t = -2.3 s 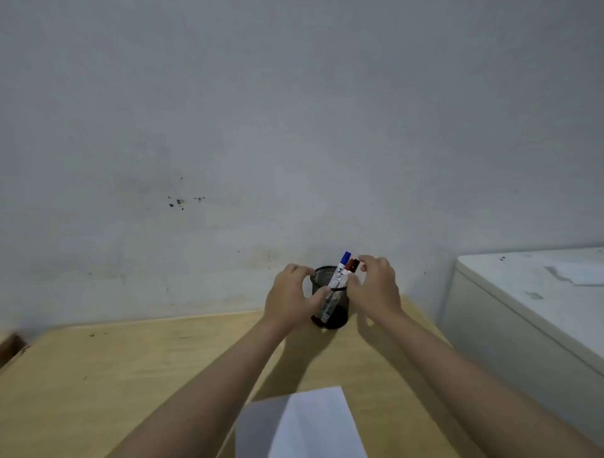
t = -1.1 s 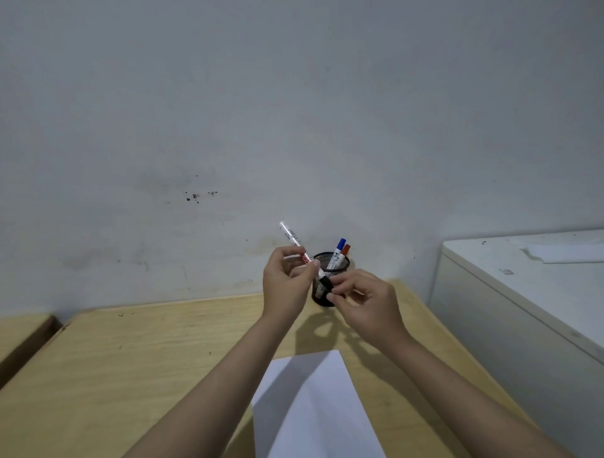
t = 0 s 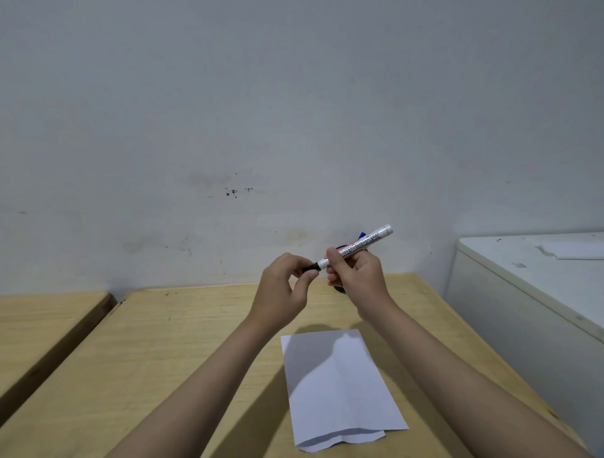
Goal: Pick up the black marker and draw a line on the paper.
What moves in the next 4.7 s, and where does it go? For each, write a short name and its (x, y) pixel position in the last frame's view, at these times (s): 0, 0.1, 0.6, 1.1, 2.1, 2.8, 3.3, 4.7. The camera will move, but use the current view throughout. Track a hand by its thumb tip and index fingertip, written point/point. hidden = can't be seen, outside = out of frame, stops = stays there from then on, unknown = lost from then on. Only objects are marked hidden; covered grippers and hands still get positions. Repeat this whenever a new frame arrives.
black marker: (352, 248) (352, 248) (373, 261) (365, 282) (316, 322) (310, 325) (323, 320) (350, 300)
black marker cap: (311, 268) (311, 269) (286, 299) (286, 318) (284, 321) (284, 321) (284, 321) (305, 306)
left hand: (312, 269)/(314, 270) (310, 269)/(314, 273) (287, 301)/(288, 298) (287, 323)/(293, 321) (291, 355)/(281, 340) (291, 356)/(279, 342) (290, 356)/(279, 339) (303, 306)/(304, 300)
right hand: (329, 248)/(328, 258) (329, 249)/(327, 257) (348, 263)/(345, 269) (339, 287)/(338, 290) (292, 318)/(303, 327) (286, 326)/(299, 331) (297, 314)/(309, 323) (331, 286)/(338, 300)

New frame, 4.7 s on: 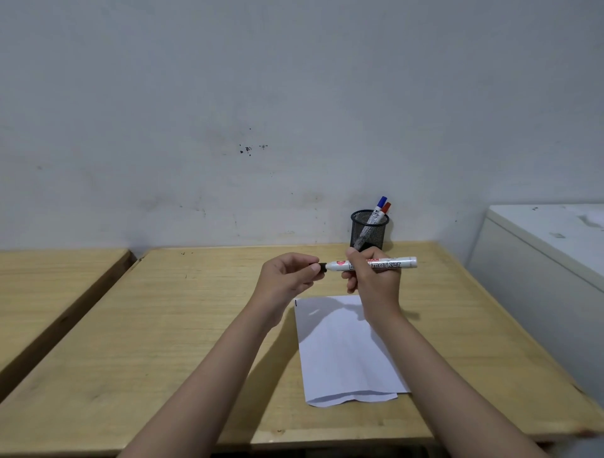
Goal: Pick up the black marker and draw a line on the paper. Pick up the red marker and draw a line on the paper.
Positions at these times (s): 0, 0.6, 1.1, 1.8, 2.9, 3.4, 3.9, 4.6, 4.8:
black marker: (368, 264) (371, 271) (349, 250) (398, 191) hidden hidden (374, 227) stops
red marker: (375, 224) (375, 224) (375, 224) hidden (372, 219) (374, 188) (347, 191) (365, 214) (369, 218)
black marker cap: (321, 268) (325, 272) (333, 239) (419, 164) hidden hidden (391, 208) stops
red marker cap: (386, 207) (386, 207) (386, 207) hidden hidden hidden (353, 232) (316, 235) (317, 236)
left hand: (318, 268)/(319, 263) (320, 274)/(320, 271) (340, 238)/(334, 233) (367, 221)/(354, 210) (373, 218)/(357, 218) (364, 203)/(365, 202) (352, 212)/(346, 210) (328, 243)/(325, 234) (327, 241)/(325, 231)
right hand: (349, 249)/(355, 264) (347, 255)/(361, 273) (347, 250)/(354, 240) (409, 176)/(425, 161) (380, 203)/(381, 201) (387, 186)/(389, 188) (376, 228)/(376, 221) (347, 205)/(347, 218) (339, 211)/(333, 229)

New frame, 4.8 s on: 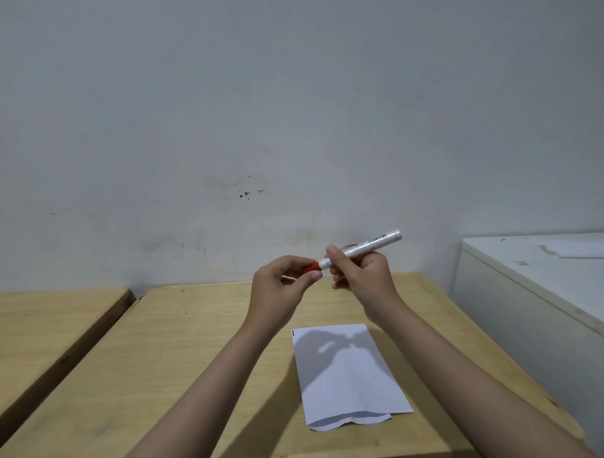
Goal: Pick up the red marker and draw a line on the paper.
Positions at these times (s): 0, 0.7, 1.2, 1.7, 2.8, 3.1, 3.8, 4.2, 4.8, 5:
red marker: (354, 251) (376, 250) (379, 280) (348, 298) (321, 315) (321, 315) (338, 312) (336, 304) (348, 301) (345, 301)
red marker cap: (311, 268) (300, 299) (295, 314) (296, 317) (296, 317) (296, 317) (296, 317) (297, 311) (300, 299) (305, 301)
left hand: (320, 272)/(318, 264) (300, 289)/(297, 290) (299, 320)/(296, 321) (300, 342)/(291, 328) (299, 345)/(291, 334) (299, 344)/(291, 334) (301, 344)/(290, 313) (294, 315)/(295, 311) (298, 294)/(298, 293) (303, 295)/(302, 296)
right hand: (329, 246)/(325, 262) (351, 246)/(347, 257) (356, 280)/(355, 293) (324, 302)/(322, 301) (300, 313)/(311, 320) (300, 317)/(310, 321) (324, 300)/(327, 310) (321, 293)/(322, 300) stops

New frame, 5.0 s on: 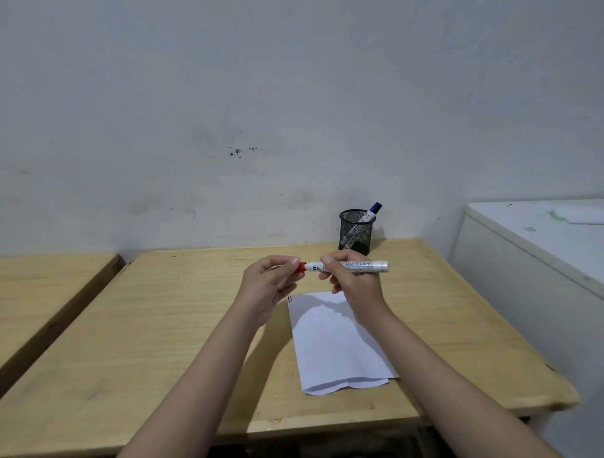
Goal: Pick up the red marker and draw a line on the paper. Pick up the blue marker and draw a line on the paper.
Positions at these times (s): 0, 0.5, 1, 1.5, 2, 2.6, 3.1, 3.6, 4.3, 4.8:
red marker: (343, 267) (339, 264) (318, 260) (369, 212) (366, 211) hidden hidden (363, 225) stops
blue marker: (360, 227) (360, 227) (360, 227) (360, 227) (361, 224) (363, 223) (357, 206) (319, 237) (340, 306) (360, 311)
red marker cap: (301, 267) (297, 266) (299, 255) (379, 184) (379, 190) hidden hidden (376, 207) stops
blue marker cap: (375, 209) (375, 209) (375, 209) hidden hidden (373, 202) (373, 200) (335, 265) (296, 340) (311, 335)
left hand: (299, 261)/(298, 261) (297, 261)/(295, 261) (298, 249)/(295, 252) (331, 209)/(326, 210) (351, 214)/(344, 216) (355, 216)/(342, 215) (352, 204)/(349, 201) (328, 251)/(327, 247) (309, 337)/(306, 327) (303, 334)/(314, 331)
right hand: (323, 258)/(323, 265) (314, 260)/(315, 264) (318, 262)/(326, 262) (373, 201)/(378, 172) (374, 201)/(379, 186) (371, 201)/(375, 203) (374, 205)/(377, 203) (369, 239)/(367, 241) (327, 302)/(325, 315) (332, 314)/(325, 325)

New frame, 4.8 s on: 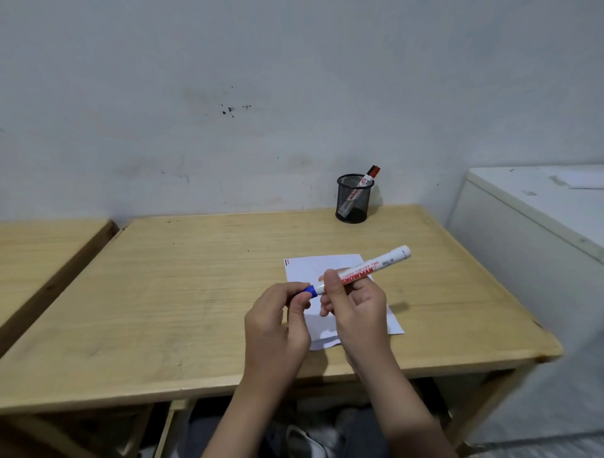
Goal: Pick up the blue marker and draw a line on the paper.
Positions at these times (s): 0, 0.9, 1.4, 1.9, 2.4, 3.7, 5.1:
blue marker: (357, 272) (387, 261) (369, 237) (322, 245) (319, 247) (335, 233) (316, 234)
blue marker cap: (308, 293) (267, 249) (271, 248) (271, 248) (271, 248) (273, 240) (290, 221)
left hand: (300, 292)/(310, 290) (268, 251)/(267, 248) (284, 258)/(269, 255) (297, 278)/(287, 261) (296, 278)/(286, 262) (276, 241)/(276, 237) (299, 223)/(294, 219)
right hand: (329, 271)/(322, 283) (358, 255)/(353, 266) (327, 230)/(336, 234) (295, 242)/(306, 249) (295, 249)/(305, 252) (318, 214)/(321, 227) (316, 234)/(327, 226)

